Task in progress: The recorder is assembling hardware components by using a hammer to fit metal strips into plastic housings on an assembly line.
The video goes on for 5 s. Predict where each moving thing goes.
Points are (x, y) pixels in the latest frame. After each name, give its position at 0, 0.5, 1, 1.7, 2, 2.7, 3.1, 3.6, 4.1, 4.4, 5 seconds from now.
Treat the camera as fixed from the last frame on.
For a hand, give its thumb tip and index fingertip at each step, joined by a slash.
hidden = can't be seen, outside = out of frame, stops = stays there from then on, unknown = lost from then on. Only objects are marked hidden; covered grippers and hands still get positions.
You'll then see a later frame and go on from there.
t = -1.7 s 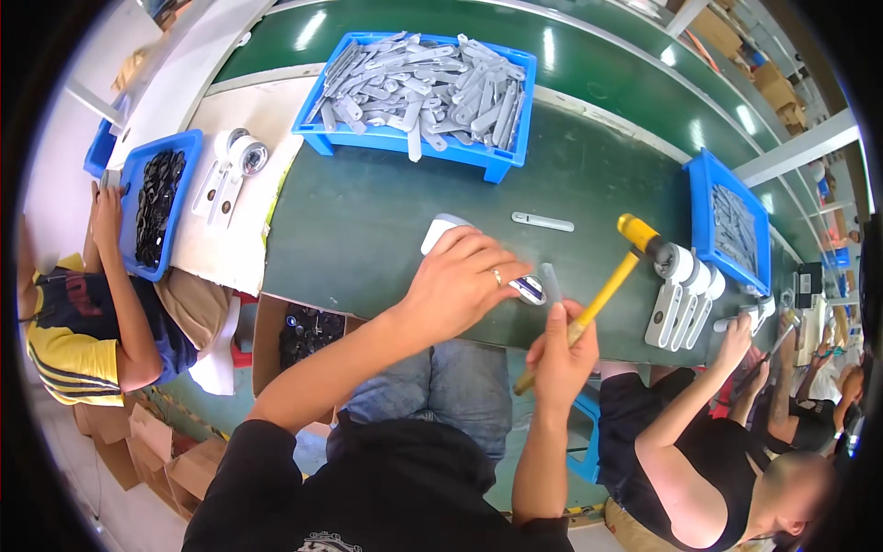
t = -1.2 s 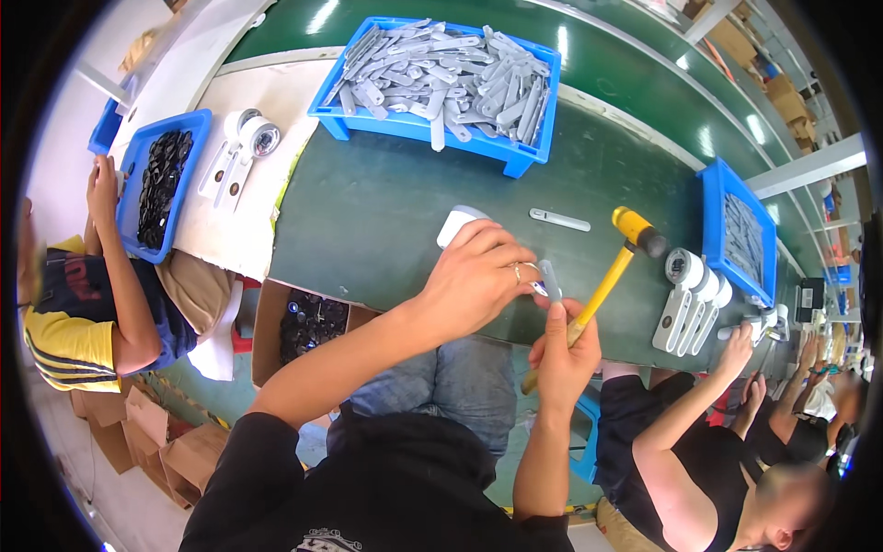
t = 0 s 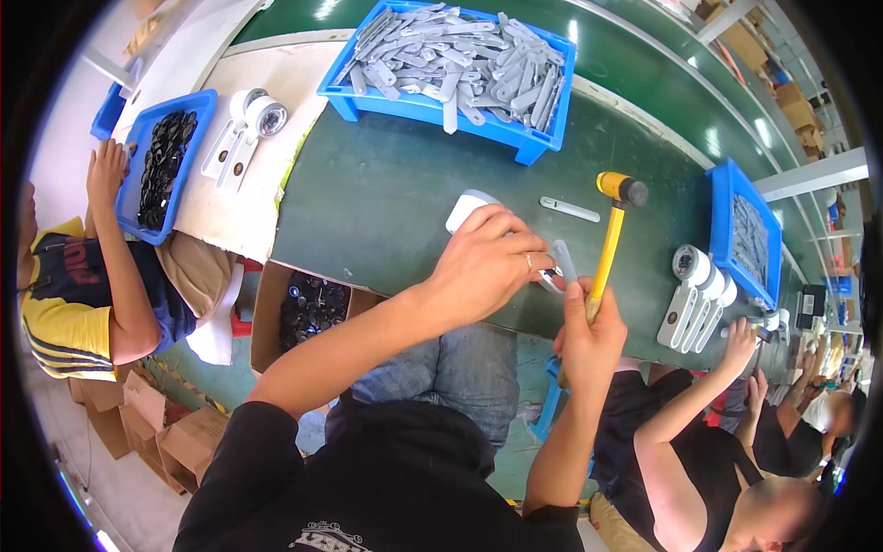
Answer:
yellow-handled mallet: (607, 257) (610, 258) (654, 283) (633, 274) (613, 269) (652, 286) (613, 252) (589, 237) (603, 257) (599, 256) (606, 329)
white handheld fan housing: (499, 239) (497, 239) (507, 241) (506, 241) (505, 241) (510, 245) (516, 244) (517, 244) (521, 255) (519, 256) (514, 243)
gray rounded strip: (566, 264) (567, 264) (593, 267) (579, 250) (564, 255) (598, 265) (540, 262) (536, 260) (542, 266) (540, 266) (548, 266)
left hand: (536, 277)/(541, 266) (531, 277)/(537, 265) (533, 276)/(544, 261) (530, 276)/(540, 264) (524, 274)/(538, 267) (531, 275)/(552, 242) (516, 262)/(541, 205) (517, 265)/(523, 242) (518, 268)/(520, 249) (519, 266)/(534, 250) (514, 262)/(545, 262)
right hand: (574, 284)/(571, 292) (574, 285)/(569, 292) (607, 290)/(602, 280) (583, 280)/(586, 270) (568, 282)/(573, 272) (603, 292)/(607, 283) (570, 275)/(567, 274) (557, 268)/(557, 268) (572, 270)/(559, 266) (563, 272)/(553, 271) (588, 370)/(599, 335)

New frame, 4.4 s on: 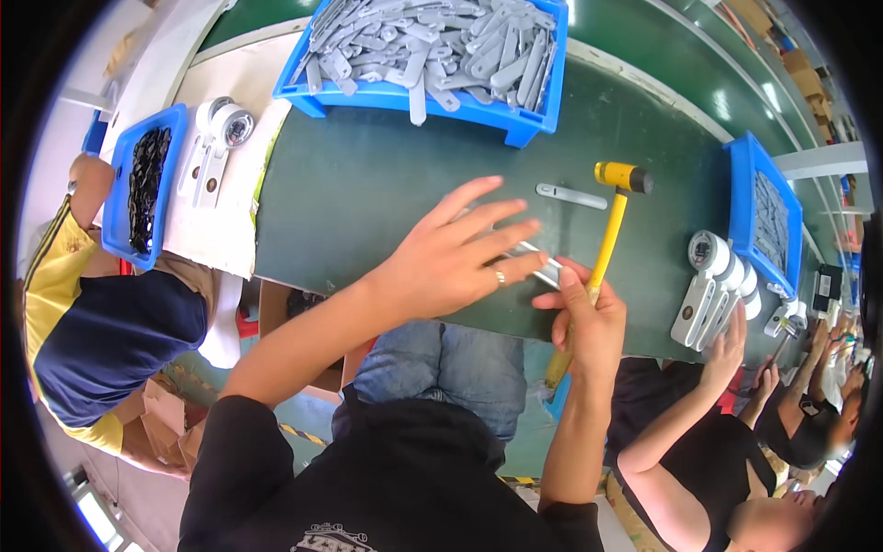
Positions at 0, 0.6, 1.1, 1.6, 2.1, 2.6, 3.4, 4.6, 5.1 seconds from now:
yellow-handled mallet: (606, 248) (613, 332) (609, 358) (592, 354) (544, 322) (543, 306) (517, 308) (645, 223) (620, 219)
white handheld fan housing: (517, 248) (509, 240) (512, 241) (502, 261) (479, 233) (487, 230) (480, 229) (387, 220) (260, 133)
white handheld fan housing: (700, 284) (700, 284) (700, 284) (700, 284) (700, 284) (700, 284) (700, 284) (700, 284) (629, 204)
gray rounded strip: (538, 264) (547, 264) (554, 266) (519, 305) (453, 240) (468, 236) (454, 235) (366, 235) hidden
left hand: (513, 267)/(529, 250) (509, 261)/(544, 260) (521, 262)/(548, 261) (511, 286)/(534, 286) (430, 270)/(438, 244) (440, 252)/(453, 232) (447, 258)/(410, 165) (360, 258)/(351, 228) (248, 167)/(237, 158)
right hand: (565, 269)/(555, 265) (592, 379)/(606, 337) (579, 404)/(599, 363) (569, 397)/(582, 358) (530, 385)/(558, 329) (525, 368)/(555, 316) (508, 381)/(530, 320) (630, 269)/(633, 253) (623, 251)/(633, 231)

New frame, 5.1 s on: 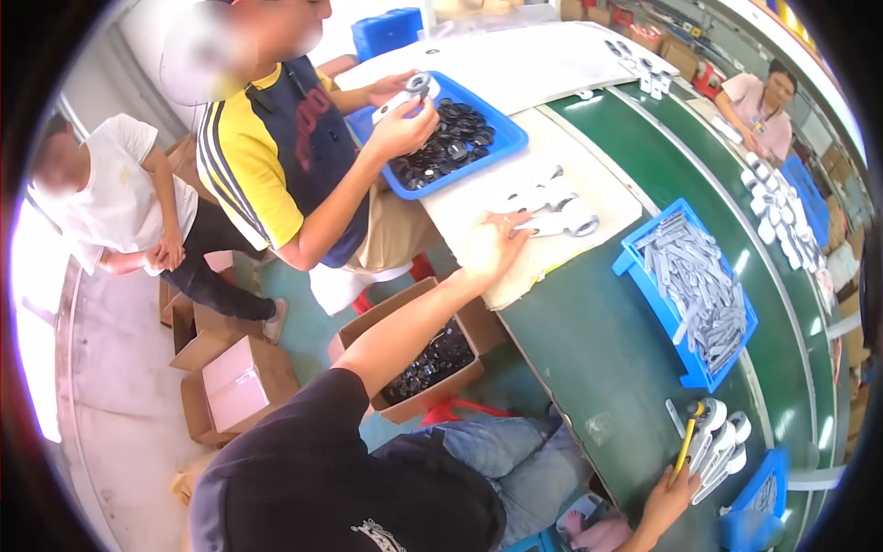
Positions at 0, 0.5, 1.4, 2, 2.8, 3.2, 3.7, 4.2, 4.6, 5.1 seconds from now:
yellow-handled mallet: (684, 447) (679, 459) (660, 488) (690, 468) (678, 453) (677, 448) (661, 497) (631, 495) (637, 509) (642, 494)
white handheld fan housing: (701, 439) (645, 423) (653, 413) (648, 416) (645, 423) (643, 422) (646, 415) (647, 415) (646, 423) (650, 422)
gray rounded strip: hidden hidden (621, 473) (649, 437) (644, 444) (641, 438) (648, 443) (649, 441) (644, 447) (631, 413)
left hand: (527, 233)/(524, 218) (625, 273)/(642, 250) (607, 456)/(613, 466) (634, 421)/(659, 408) (634, 436)/(642, 424) (633, 432)/(648, 435) (633, 431)/(646, 441) (636, 433)/(648, 441) (634, 435)/(646, 437) (613, 417)/(639, 409)
right hand: (674, 467)/(686, 458) (658, 460)/(653, 449) (623, 488)/(620, 473) (659, 461)/(658, 457) (656, 452)/(645, 448) (651, 446)/(643, 441) (637, 513)/(653, 498) (614, 525)/(634, 509) (613, 527)/(631, 511) (609, 520)/(632, 501)

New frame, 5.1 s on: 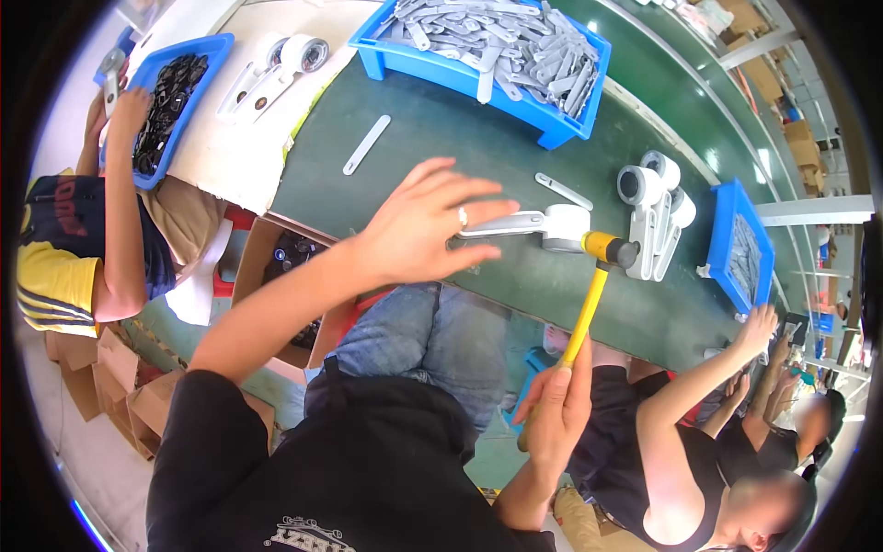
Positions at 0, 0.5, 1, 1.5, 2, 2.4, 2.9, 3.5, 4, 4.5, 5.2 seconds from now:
yellow-handled mallet: (586, 315) (561, 283) (527, 270) (517, 288) (642, 244) (668, 240) (611, 244) (648, 277) (609, 233) (621, 239) (616, 245)
white handheld fan housing: (534, 224) (532, 219) (522, 217) (532, 223) (310, 120) (278, 77) stops
white handheld fan housing: (642, 218) (642, 218) (642, 218) (642, 218) (642, 218) (641, 226) (537, 224) (545, 231) (534, 224) stops
gray rounded strip: (366, 145) (366, 145) (366, 145) (366, 145) (366, 145) (366, 145) (386, 152) (573, 285) (556, 242) (562, 249) (568, 251)
left hand: (485, 239)/(512, 213) (480, 233)/(505, 216) (479, 236)/(487, 152) (482, 236)/(491, 160) (274, 165)/(263, 140) (273, 110)/(255, 93) (380, 161)/(378, 147) (530, 268)/(562, 220) (533, 242)/(549, 216) (540, 251)/(538, 233) (547, 253)/(563, 253)
right hand: (561, 366)/(580, 327) (545, 341)/(574, 300) (519, 346)/(548, 295) (502, 340)/(543, 286) (628, 274)/(642, 264) (634, 270)/(646, 259) (588, 258)/(579, 253) (584, 291)/(579, 285) (574, 261)/(571, 255) (584, 257)/(572, 254) (584, 268)/(578, 260)

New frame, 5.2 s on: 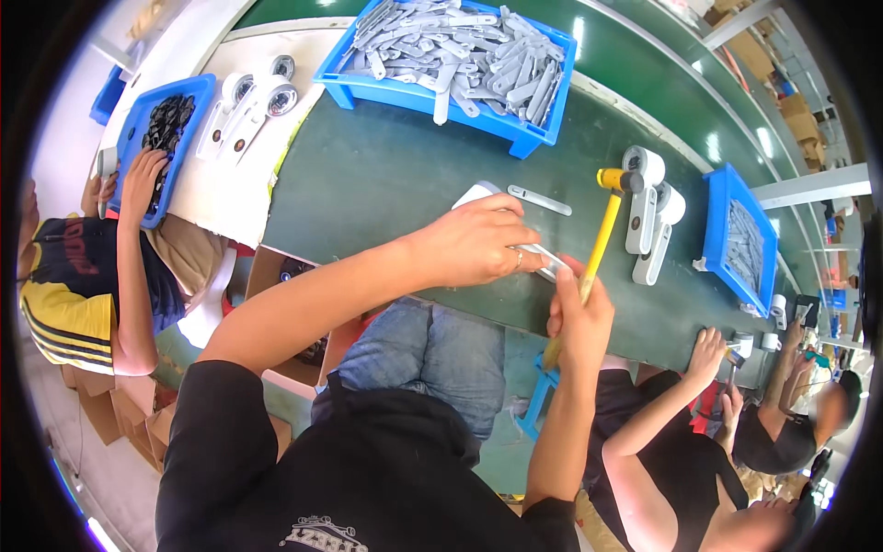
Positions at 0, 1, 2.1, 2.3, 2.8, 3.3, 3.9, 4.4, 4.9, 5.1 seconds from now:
yellow-handled mallet: (599, 246) (570, 339) (559, 303) (549, 300) (508, 274) (622, 267) (717, 282) (592, 254) (614, 272) (625, 283)
white handheld fan housing: (513, 235) (509, 234) (504, 221) (503, 220) (489, 217) (486, 217) (271, 112) stops
white handheld fan housing: (660, 232) (660, 232) (660, 232) (660, 232) (660, 232) (660, 232) (690, 243) (486, 255) stops
gray rounded strip: (544, 259) (546, 262) (475, 216) (475, 215) (454, 211) (457, 212) hidden hidden hidden hidden
left hand: (524, 262)/(541, 260) (529, 266)/(541, 259) (445, 230)/(467, 215) (453, 236)/(468, 211) (455, 231)/(440, 149) (430, 229)/(441, 203) (249, 151)/(240, 139) (385, 93)/(386, 71) (348, 51)/(351, 45) (431, 146)/(449, 149)
right hand: (566, 273)/(561, 265) (562, 384)/(581, 347) (541, 368)/(563, 321) (524, 375)/(551, 322) (507, 345)/(526, 298) (587, 307)/(606, 285) (663, 295)/(682, 285) (565, 269)/(558, 263) (580, 281)/(576, 264) (578, 294)/(573, 274)

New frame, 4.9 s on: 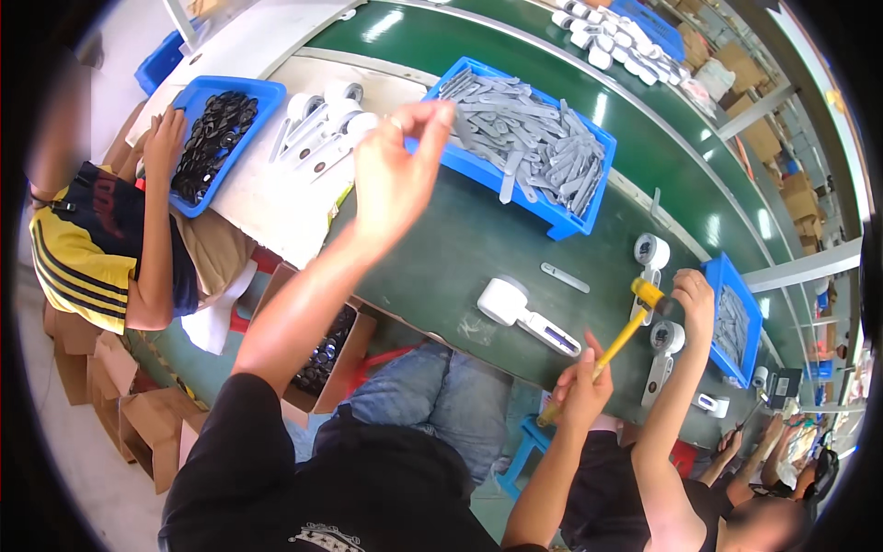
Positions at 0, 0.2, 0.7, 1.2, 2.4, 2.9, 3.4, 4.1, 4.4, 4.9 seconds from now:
yellow-handled mallet: (617, 344) (627, 352) (637, 362) (608, 323) (566, 273) (719, 378) (714, 407) (581, 413) (563, 393) (560, 403)
white handheld fan housing: (526, 317) (526, 317) (526, 317) (525, 304) (534, 305) (540, 305) (540, 308) (542, 308) (542, 309) (540, 315)
gray rounded strip: hidden (538, 267) (569, 342) (544, 323) (554, 332) stops
gray rounded strip: (566, 277) (566, 277) (566, 277) (566, 277) (565, 277) (696, 354) (684, 380) stops
left hand: (450, 122)/(451, 116) (505, 224)/(513, 228) (526, 328)/(534, 302) (520, 318)/(530, 300) (531, 329)/(550, 331) (530, 328)/(547, 328) stops
right hand: (588, 349)/(585, 335) (587, 359)/(584, 343) (594, 366)/(586, 362) (568, 340)/(566, 335) (582, 300)/(579, 276) (686, 374)/(691, 375) (695, 399)/(705, 397) (553, 439)/(582, 410) (550, 438)/(581, 407) (548, 426)/(573, 396)

